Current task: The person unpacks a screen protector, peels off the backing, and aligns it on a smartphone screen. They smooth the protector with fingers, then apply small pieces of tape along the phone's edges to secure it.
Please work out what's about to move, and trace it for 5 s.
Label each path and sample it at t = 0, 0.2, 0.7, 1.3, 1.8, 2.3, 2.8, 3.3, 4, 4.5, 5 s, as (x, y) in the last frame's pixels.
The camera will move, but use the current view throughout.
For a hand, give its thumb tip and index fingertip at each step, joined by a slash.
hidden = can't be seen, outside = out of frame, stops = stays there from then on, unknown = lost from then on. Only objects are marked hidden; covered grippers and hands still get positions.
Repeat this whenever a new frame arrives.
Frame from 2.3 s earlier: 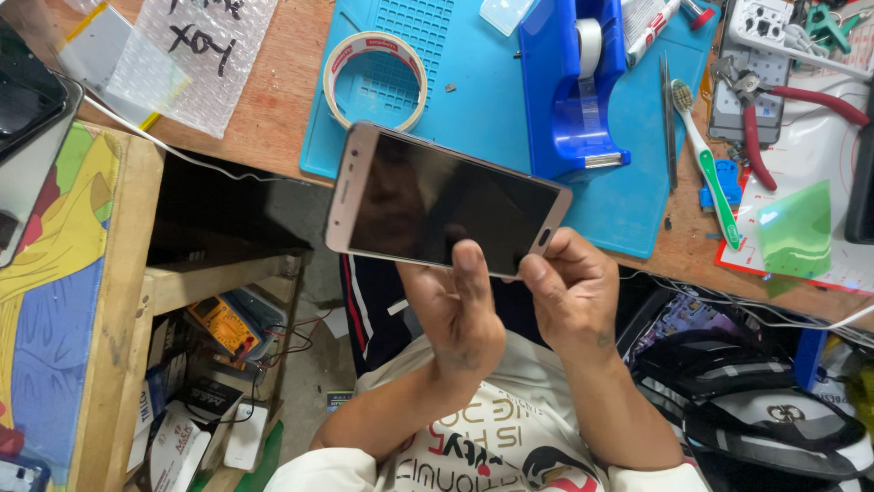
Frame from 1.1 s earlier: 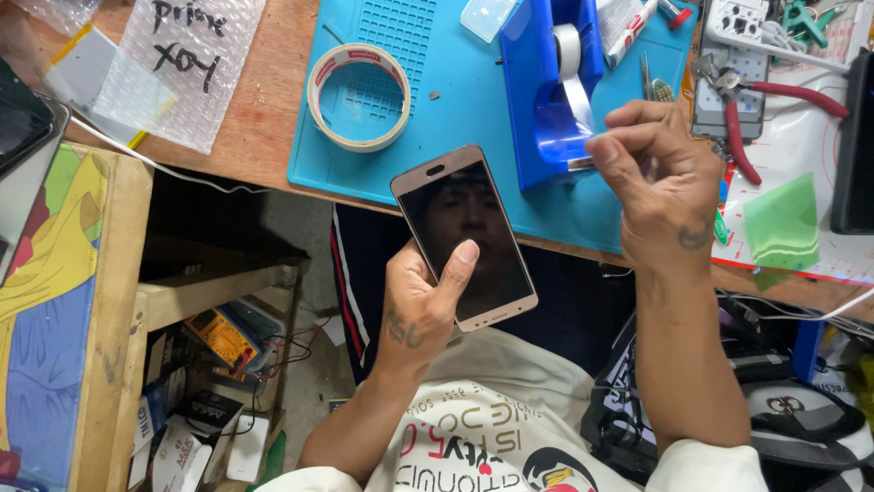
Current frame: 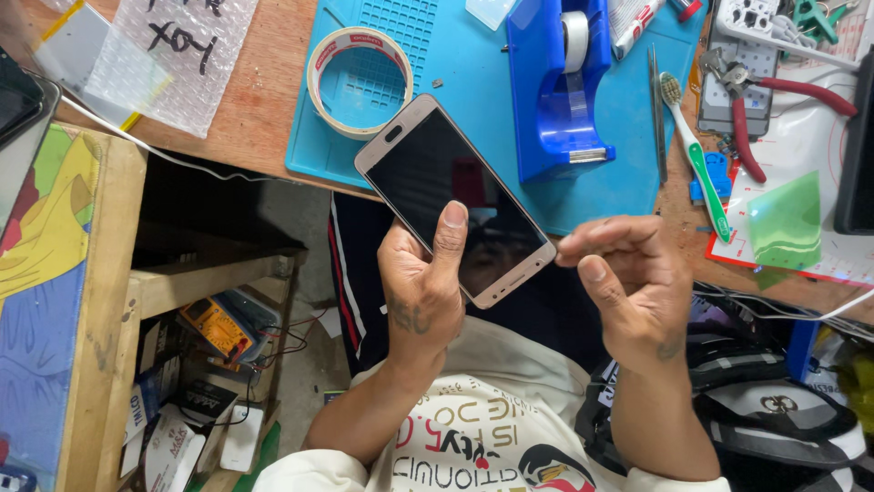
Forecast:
gold smartphone: (455, 201) (454, 202) (448, 201) (448, 201) (448, 201) (447, 199) (443, 198) (443, 200) (437, 209) (439, 215) (435, 215)
left hand: (456, 206)/(465, 240) (457, 211)/(465, 211) (507, 256)/(481, 220) (505, 258)/(478, 219) (506, 257)/(477, 213) (512, 252)/(477, 203) (507, 252)/(471, 199) (500, 252)/(469, 216) (502, 261)/(465, 210) (501, 267)/(466, 208) (489, 263)/(456, 201)
right hand: (583, 262)/(593, 243) (557, 259)/(578, 230) (556, 253)/(580, 224) (551, 257)/(587, 226) (552, 258)/(588, 225) (544, 262)/(583, 222) (561, 259)/(587, 211) (515, 291)/(595, 209) (561, 232)/(601, 214) (542, 261)/(606, 215) (575, 236)/(593, 216)

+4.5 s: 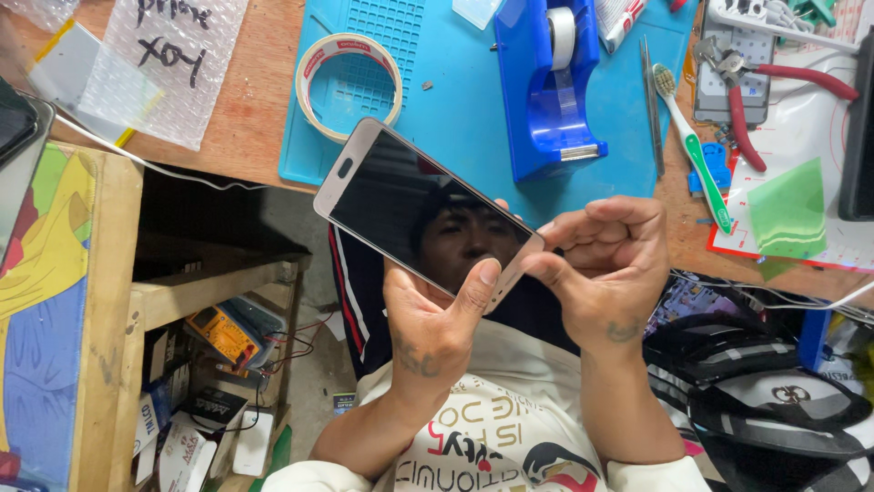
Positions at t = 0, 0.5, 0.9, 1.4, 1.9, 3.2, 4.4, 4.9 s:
gold smartphone: (429, 216) (423, 216) (416, 212) (418, 215) (420, 219) (465, 237) (406, 213) (405, 197)
small piece of clear tape: hidden hidden hidden hidden hidden hidden (569, 139) (590, 170)
left hand: (492, 267)/(455, 208) (479, 263)/(445, 201) (480, 264)/(446, 214) (492, 269)/(454, 219) (495, 277)/(456, 215) (477, 276)/(480, 229) (452, 260)/(433, 211) (448, 243)/(433, 205)
right hand: (534, 259)/(597, 210) (567, 232)/(585, 211) (551, 269)/(553, 273) (535, 255)/(545, 264) (533, 259)/(545, 235) (543, 280)/(561, 256) (578, 144)/(580, 137) (588, 181)/(591, 179)

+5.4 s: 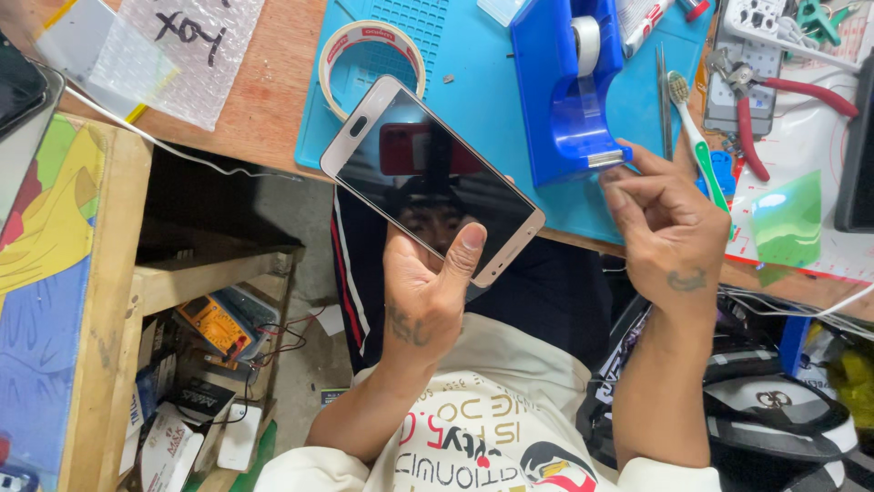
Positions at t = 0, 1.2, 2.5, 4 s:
gold smartphone: (433, 182) (440, 195) (464, 206) (448, 210)
small piece of clear tape: (609, 174) (505, 273) hidden (508, 282)
left hand: (476, 232)/(457, 203) (500, 253)/(473, 224) (464, 236)/(482, 220) (483, 258)/(485, 230)
right hand: (610, 193)/(614, 187) (508, 273)/(532, 283) (516, 302)/(516, 288) (514, 286)/(510, 261)

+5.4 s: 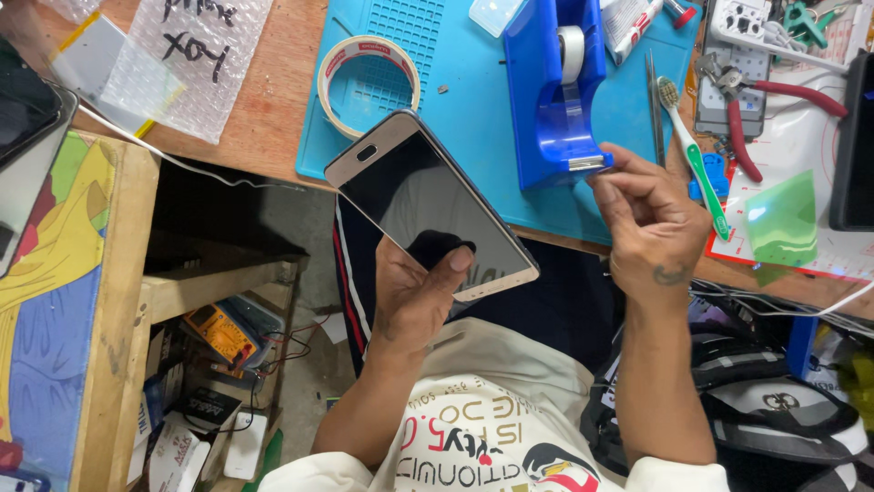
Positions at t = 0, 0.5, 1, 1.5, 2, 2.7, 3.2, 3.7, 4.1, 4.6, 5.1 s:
gold smartphone: (432, 208) (453, 217) (467, 226) (467, 228) (463, 235) (466, 243) (508, 275) (458, 221) (550, 308) (520, 226) (512, 218)
small piece of clear tape: (593, 176) (560, 283) (519, 270) (516, 263) (518, 281) (518, 291) hidden hidden hidden hidden hidden
small piece of clear tape: hidden hidden hidden hidden hidden hidden hidden hidden hidden (583, 151) (590, 182)
left hand: (464, 257)/(454, 225) (474, 260)/(474, 237) (492, 265)/(487, 243) (493, 270)/(486, 246) (511, 288)/(489, 237) (510, 295)/(491, 260) (525, 334)/(531, 255) (438, 289)/(461, 235) (555, 324)/(558, 313) (529, 218)/(529, 228) (520, 208)/(528, 198)
right hand: (600, 183)/(605, 181) (575, 288)/(588, 278) (527, 285)/(553, 271) (524, 271)/(543, 258) (531, 286)/(539, 275) (532, 292)/(533, 288) (541, 318)/(550, 288) (543, 257)/(541, 237) (556, 273)/(554, 248) (594, 156)/(597, 146) (593, 188)/(595, 188)

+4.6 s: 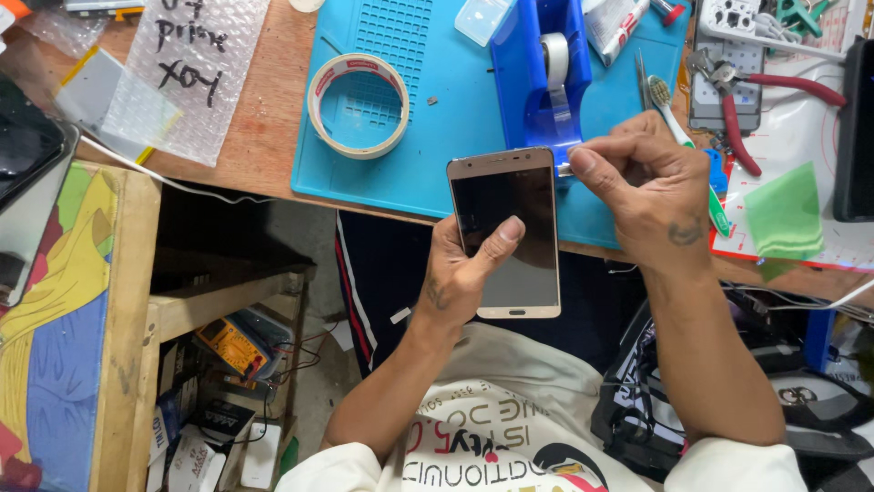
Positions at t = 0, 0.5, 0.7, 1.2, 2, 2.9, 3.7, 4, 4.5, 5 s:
gold smartphone: (507, 234) (499, 226) (493, 231) (507, 260) (500, 271) (501, 297) (493, 244) (501, 240) (489, 243) (490, 248)
small piece of clear tape: (565, 156) (575, 186) (598, 186) (545, 260) (538, 269) (533, 299) hidden hidden hidden hidden
small piece of clear tape: hidden hidden hidden hidden hidden hidden hidden (579, 164) (591, 256) (535, 295)
left hand: (515, 226)/(515, 236) (506, 216)/(514, 205) (503, 221)/(508, 219) (518, 258)/(525, 254) (514, 275)/(521, 256) (520, 308)/(525, 279) (510, 223)/(512, 176) (525, 215)/(520, 170) (511, 228)/(498, 187) (520, 240)/(502, 201)
right hand: (575, 161)/(579, 150) (578, 192)/(581, 191) (609, 209)/(611, 203) (564, 273)/(584, 260) (556, 278)/(567, 261) (538, 308)/(553, 295) (575, 161)/(573, 146) (582, 184)/(585, 181) (597, 257)/(602, 247) (541, 309)/(563, 297)

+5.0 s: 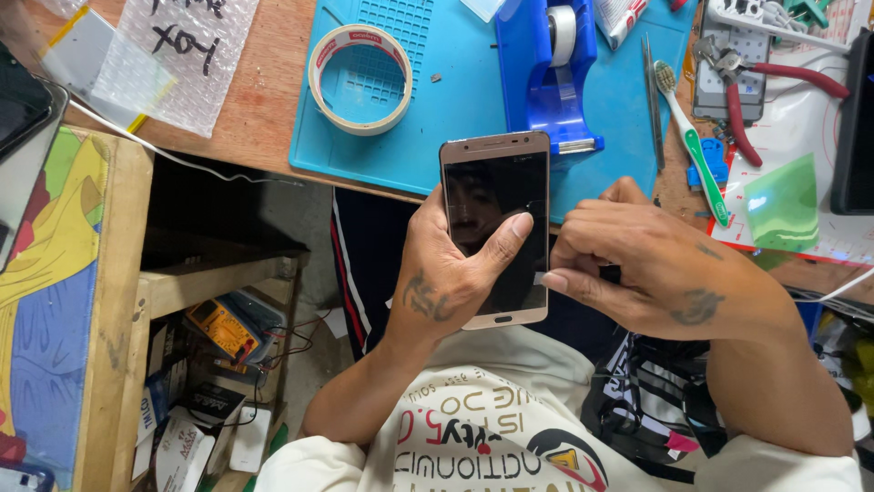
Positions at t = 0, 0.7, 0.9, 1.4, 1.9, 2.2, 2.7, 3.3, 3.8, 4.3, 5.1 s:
gold smartphone: (497, 230) (495, 239) (500, 243) (507, 251) (490, 233) (485, 226) (560, 304) (511, 221) (504, 230) (519, 255) (513, 275)
small piece of clear tape: (541, 279) (533, 295) (533, 299) (534, 310) hidden hidden hidden hidden hidden hidden hidden
small piece of clear tape: hidden hidden hidden hidden hidden hidden hidden (584, 152) (614, 198) (561, 230) (557, 265)
left hand: (529, 221)/(510, 181) (526, 223)/(513, 185) (542, 240)/(517, 183) (539, 254)/(530, 193) (513, 230)/(501, 194) (421, 271)/(448, 215) (572, 305)/(569, 298) (511, 201)/(519, 210) (511, 205)/(520, 208) (531, 240)/(537, 227) (546, 268)/(535, 244)
right hand: (547, 293)/(569, 282) (549, 301)/(568, 286) (546, 306)/(566, 290) (546, 312)/(558, 300) (557, 269)/(554, 268) (562, 231)/(563, 227) (577, 251)/(566, 223) (595, 175)/(594, 174) (615, 204)/(620, 196) (567, 236)/(600, 232) (561, 277)/(571, 269)

